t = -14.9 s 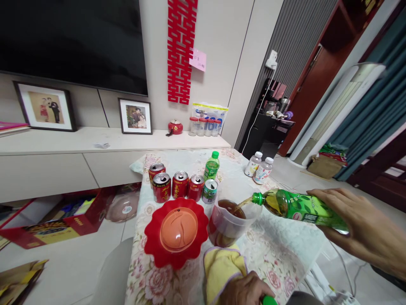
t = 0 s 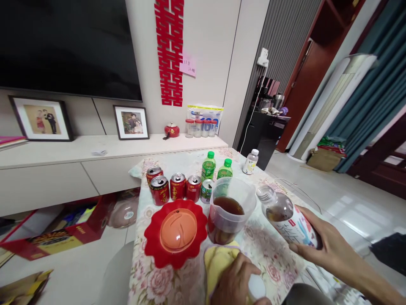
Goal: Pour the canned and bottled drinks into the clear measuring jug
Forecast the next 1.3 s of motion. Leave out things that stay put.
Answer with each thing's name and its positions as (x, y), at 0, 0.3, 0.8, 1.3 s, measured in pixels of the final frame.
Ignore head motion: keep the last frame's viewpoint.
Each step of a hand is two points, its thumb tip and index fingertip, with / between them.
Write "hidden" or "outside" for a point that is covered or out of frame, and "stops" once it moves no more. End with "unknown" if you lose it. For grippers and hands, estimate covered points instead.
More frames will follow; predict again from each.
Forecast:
clear bottle with white and red label: (291, 222) (288, 213) stops
right hand: (288, 239)/(282, 206) (290, 231)/(280, 202) (294, 227)/(281, 196) (298, 227)/(280, 198)

